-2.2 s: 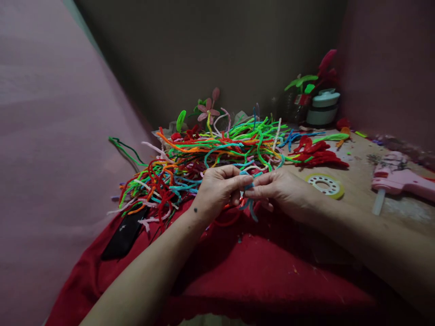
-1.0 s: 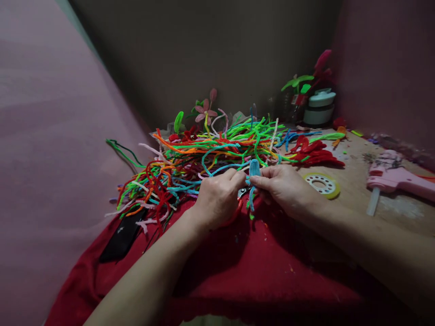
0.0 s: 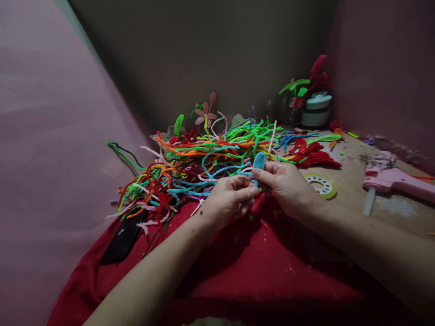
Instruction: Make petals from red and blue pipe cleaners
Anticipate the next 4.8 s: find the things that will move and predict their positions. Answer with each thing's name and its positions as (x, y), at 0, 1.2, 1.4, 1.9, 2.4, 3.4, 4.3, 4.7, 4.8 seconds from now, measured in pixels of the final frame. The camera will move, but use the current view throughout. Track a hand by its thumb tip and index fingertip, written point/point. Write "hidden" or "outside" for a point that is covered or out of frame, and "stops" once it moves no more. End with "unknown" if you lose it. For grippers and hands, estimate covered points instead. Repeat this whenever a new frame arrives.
light blue pipe cleaner petal: (258, 169) (249, 188) (244, 189) (247, 176) (250, 179) (251, 178) (255, 170) (249, 175) (248, 176)
left hand: (327, 188)/(316, 190) (311, 175)/(302, 189) (308, 170)/(300, 187) (315, 179)/(308, 183) (309, 180)/(301, 190) (316, 178)/(307, 182) (314, 173)/(307, 177) (312, 176)/(308, 178) (311, 176)/(307, 177)
right hand: (312, 169)/(315, 177) (302, 191)/(318, 200) (302, 191)/(316, 202) (306, 179)/(311, 183) (308, 180)/(319, 187) (310, 181)/(316, 183) (313, 172)/(324, 177) (309, 181)/(316, 186) (309, 182)/(313, 185)

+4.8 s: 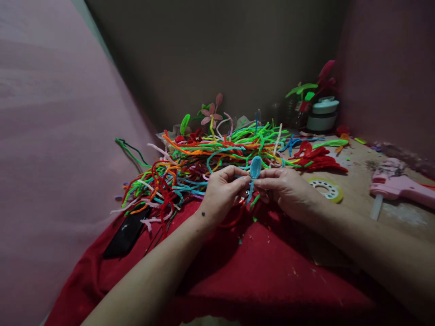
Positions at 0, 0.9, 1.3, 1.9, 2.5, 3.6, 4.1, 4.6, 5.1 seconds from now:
light blue pipe cleaner petal: (255, 174) (253, 179) (256, 176) (261, 175) (264, 177) (259, 174) (258, 175) (263, 165) (293, 127)
left hand: (317, 177)/(313, 178) (321, 181)/(320, 182) (316, 171)/(312, 174) (321, 184)/(315, 186) (313, 185)/(319, 188) (295, 161)/(293, 164) (314, 178)/(316, 195) (308, 183)/(310, 177) (348, 148)/(342, 158)
right hand: (315, 183)/(319, 186) (315, 190)/(320, 196) (316, 183)/(321, 189) (315, 180)/(316, 181) (317, 184)/(320, 186) (316, 178)/(322, 183) (317, 182)/(318, 185) (322, 176)/(330, 182) (305, 222)/(314, 228)

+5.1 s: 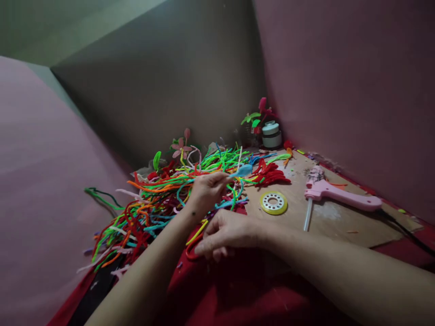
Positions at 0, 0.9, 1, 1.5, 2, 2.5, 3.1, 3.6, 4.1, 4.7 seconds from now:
light blue pipe cleaner petal: (241, 172) (263, 210) stops
light blue pipe cleaner: hidden hidden hidden (184, 225) (183, 210) (202, 212) (226, 200) (233, 200) (229, 188) (218, 208)
left hand: (292, 178)/(292, 185) (257, 204)/(261, 202) (256, 208)/(260, 206) (243, 208)/(244, 206) (240, 202)/(241, 205) (248, 205)/(253, 207) (246, 208)/(248, 215) (255, 219)/(252, 229) (261, 213)/(259, 224) (247, 202)/(246, 209)
right hand: (254, 257)/(268, 260) (258, 229)/(271, 241) (270, 192)/(277, 211) (296, 156)/(301, 166) (251, 204)/(255, 203) (272, 174)/(273, 177) (311, 147)/(311, 149) (319, 145)/(317, 142) (283, 174)/(281, 170) (277, 190)/(277, 188)

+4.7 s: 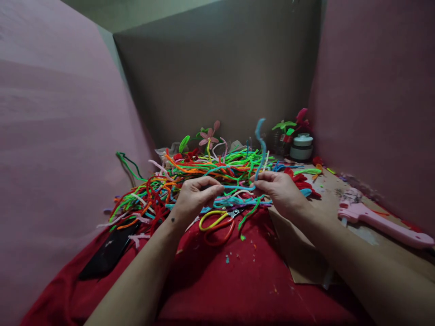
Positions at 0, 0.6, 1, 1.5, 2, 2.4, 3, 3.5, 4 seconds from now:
light blue pipe cleaner: (256, 184) (236, 198) (228, 191) (223, 184) (228, 181) (227, 181) (227, 181) (227, 183) (236, 189)
left hand: (285, 186)/(281, 193) (300, 199)/(298, 184) (307, 200)/(300, 201) (302, 194)/(298, 194) (300, 193)/(301, 190) (301, 191)/(300, 192) (299, 191)/(300, 196) (296, 188)/(292, 197) (301, 191)/(295, 198)
right hand: (314, 182)/(314, 181) (307, 210)/(296, 211) (307, 213)/(300, 216) (297, 205)/(295, 215) (299, 205)/(297, 212) (303, 197)/(300, 203) (300, 199)/(302, 206) (298, 201)/(300, 206) (299, 199)/(299, 205)

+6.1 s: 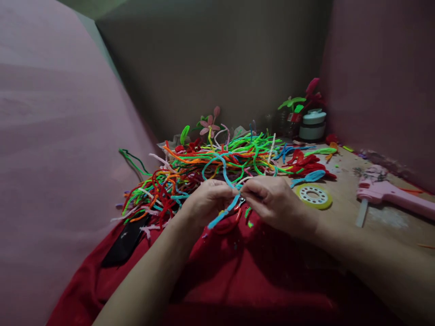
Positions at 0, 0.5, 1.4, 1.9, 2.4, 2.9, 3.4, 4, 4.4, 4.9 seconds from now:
light blue pipe cleaner: (236, 196) (241, 190) (235, 183) (239, 189) (239, 189) (241, 192) (242, 186) (241, 189) (240, 192) (242, 196)
left hand: (302, 193)/(298, 201) (302, 187)/(303, 186) (291, 179)/(292, 181) (292, 186)/(295, 190) (295, 182)/(295, 188) (297, 179)/(294, 185) (302, 181)/(300, 181) (297, 177)/(300, 184) (298, 179)/(293, 186) (298, 180)/(295, 186)
right hand: (306, 193)/(307, 202) (305, 184)/(305, 192) (302, 186)/(302, 192) (307, 180)/(297, 179) (302, 191)/(298, 195) (299, 188)/(298, 196) (300, 193)/(305, 205) (298, 196)/(304, 208) (297, 201)/(299, 211) (296, 204)/(304, 218)

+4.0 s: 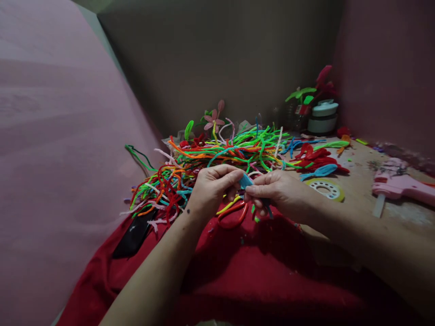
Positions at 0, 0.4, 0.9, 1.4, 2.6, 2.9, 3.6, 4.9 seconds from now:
light blue pipe cleaner: (247, 183) (246, 186) (249, 190) (253, 195) (266, 168) (261, 170) (255, 176) (259, 176)
left hand: (305, 170)/(307, 178) (305, 173)/(300, 179) (305, 174)/(302, 179) (310, 175)/(303, 187) (317, 180)/(319, 181) (319, 192)/(330, 190) (312, 183)/(315, 183) (319, 194)/(318, 194)
right hand: (306, 190)/(311, 202) (305, 195)/(307, 205) (303, 198)/(312, 212) (303, 187)/(300, 200) (322, 162)/(325, 162) (318, 170)/(322, 170) (317, 186)/(317, 187) (319, 187)/(320, 192)

